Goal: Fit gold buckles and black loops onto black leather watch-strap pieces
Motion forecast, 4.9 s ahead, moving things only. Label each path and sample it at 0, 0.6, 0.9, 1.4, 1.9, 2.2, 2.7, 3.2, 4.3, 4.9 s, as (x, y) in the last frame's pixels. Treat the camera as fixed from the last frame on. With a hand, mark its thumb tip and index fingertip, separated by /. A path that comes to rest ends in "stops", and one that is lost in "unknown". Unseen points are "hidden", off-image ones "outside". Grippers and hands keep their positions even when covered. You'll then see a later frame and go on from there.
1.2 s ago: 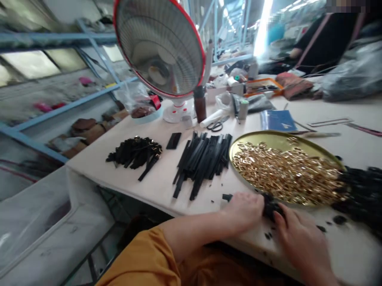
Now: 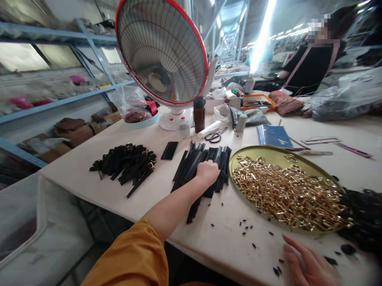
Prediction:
black leather strap: hidden (230, 168) outside outside outside outside outside outside (313, 285) (275, 235)
small black loop: (331, 261) (331, 261) (331, 261) (331, 261) (340, 267) outside outside outside hidden hidden
left hand: (220, 171)/(215, 170) (234, 175)/(232, 169) outside/(323, 283) (317, 285)/(327, 283) outside outside outside outside (317, 285)/(305, 259) (290, 239)/(288, 249)

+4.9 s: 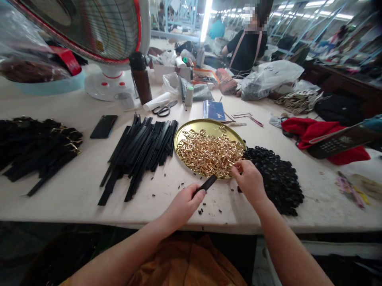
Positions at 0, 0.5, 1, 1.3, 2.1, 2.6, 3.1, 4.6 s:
black leather strap: (197, 191) (200, 203) (201, 207) (202, 207) (201, 208) (200, 209) (209, 218) (219, 227)
gold buckle: (233, 168) (212, 217) (214, 212) (214, 212) (213, 219) (210, 218) (211, 216) (219, 225)
left hand: (205, 191)/(205, 198) (211, 208)/(208, 211) (214, 213)/(209, 214) (215, 213)/(209, 219) (208, 215)/(206, 219) (208, 214)/(205, 219) (212, 223)/(211, 227) (221, 229)/(214, 240)
right hand: (233, 169)/(233, 169) (214, 210)/(212, 208) (215, 215)/(213, 205) (214, 213)/(209, 206) (211, 227)/(208, 209) (213, 218)/(213, 212) (215, 217)/(215, 216) (224, 228)/(226, 233)

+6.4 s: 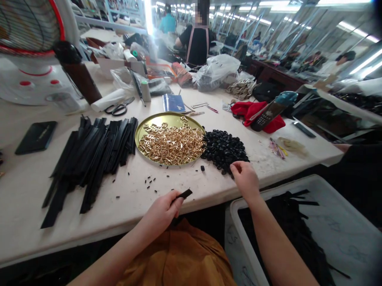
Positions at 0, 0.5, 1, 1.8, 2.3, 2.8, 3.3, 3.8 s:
black leather strap: (178, 199) (181, 191) (182, 186) (181, 187) (179, 186) (179, 192) (179, 184) (176, 183)
small black loop: (202, 168) (202, 168) (202, 168) (202, 168) (202, 168) (202, 168) (192, 175) (184, 179)
small black loop: hidden hidden (207, 164) (190, 184) (196, 179) stops
left hand: (183, 199)/(182, 207) (184, 191)/(183, 201) (186, 185)/(186, 193) (185, 187)/(186, 195) (182, 186)/(182, 196) (182, 192)/(181, 201) (181, 186)/(183, 193) (178, 184)/(179, 192)
right hand: (230, 166)/(231, 167) (218, 165)/(217, 161) (208, 166)/(206, 162) (188, 182)/(189, 179) (210, 172)/(209, 169) (206, 171)/(207, 167) (195, 175)/(194, 170) (186, 180)/(184, 175)

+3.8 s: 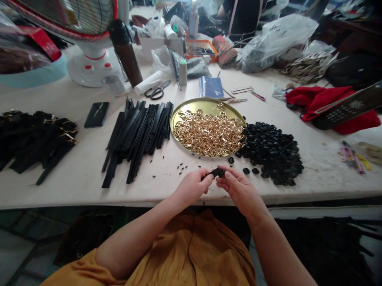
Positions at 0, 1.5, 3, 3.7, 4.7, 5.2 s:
black leather strap: (211, 174) (212, 190) (203, 204) (206, 200) (211, 219) (211, 212)
small black loop: (220, 172) (219, 186) (209, 203) (212, 200) (213, 216) (213, 211)
gold buckle: hidden hidden (221, 198) (227, 198) (232, 222) (230, 214)
left hand: (213, 176)/(213, 184) (214, 192)/(218, 191) (207, 207)/(208, 202) (211, 206)/(210, 200) (214, 221)/(209, 228) (212, 209)/(208, 222)
right hand: (224, 174)/(220, 168) (221, 186)/(220, 185) (213, 198)/(212, 191) (215, 196)/(216, 196) (217, 214)/(212, 206) (216, 208)/(211, 200)

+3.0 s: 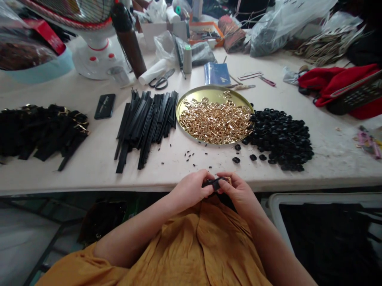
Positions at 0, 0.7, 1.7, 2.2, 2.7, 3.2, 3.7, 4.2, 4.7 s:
black leather strap: (211, 184) (213, 181) (219, 196) (218, 191) (219, 190) (215, 179) (195, 162) (195, 162) (193, 159)
small black loop: (216, 184) (218, 182) (220, 196) (220, 191) (220, 190) hidden hidden hidden hidden
gold buckle: (227, 180) (233, 181) (238, 200) (237, 194) (235, 191) (229, 175) (224, 171) (220, 168) (217, 165)
left hand: (214, 188)/(215, 184) (217, 187)/(217, 183) (221, 200)/(216, 206) (219, 190)/(215, 201) (221, 193)/(217, 201) (218, 183)/(211, 187) (162, 116)/(159, 116) (160, 115)/(157, 114) (166, 119)/(168, 111)
right hand: (220, 179)/(219, 174) (221, 179)/(222, 180) (224, 194)/(218, 188) (223, 189)/(217, 183) (224, 185)/(219, 178) (221, 174)/(215, 170) (213, 162)/(215, 159) (213, 162)/(214, 160) (223, 162)/(225, 154)

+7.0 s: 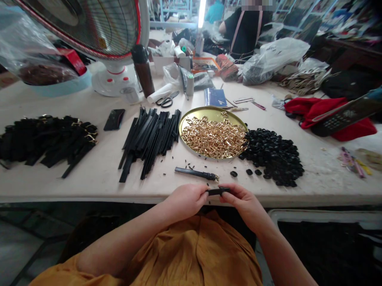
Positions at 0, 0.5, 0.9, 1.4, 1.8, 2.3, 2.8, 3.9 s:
black leather strap: (210, 192) (209, 179) (201, 169) (209, 176) (207, 181) (205, 181) (208, 186) (216, 190)
gold buckle: hidden hidden (224, 153) (223, 167) (222, 183) (215, 188) (221, 187) (221, 188)
left hand: (210, 194)/(211, 194) (210, 176)/(211, 180) (206, 165)/(204, 171) (224, 173)/(216, 180) (215, 183)/(212, 188) (212, 184)/(211, 185) (215, 190)/(215, 195) (216, 193)/(215, 199)
right hand: (222, 192)/(220, 186) (223, 173)/(221, 165) (225, 153)/(227, 156) (217, 180)/(223, 182) (223, 185)/(222, 178) (216, 191)/(213, 181) (223, 188)/(223, 185) (223, 185)/(221, 193)

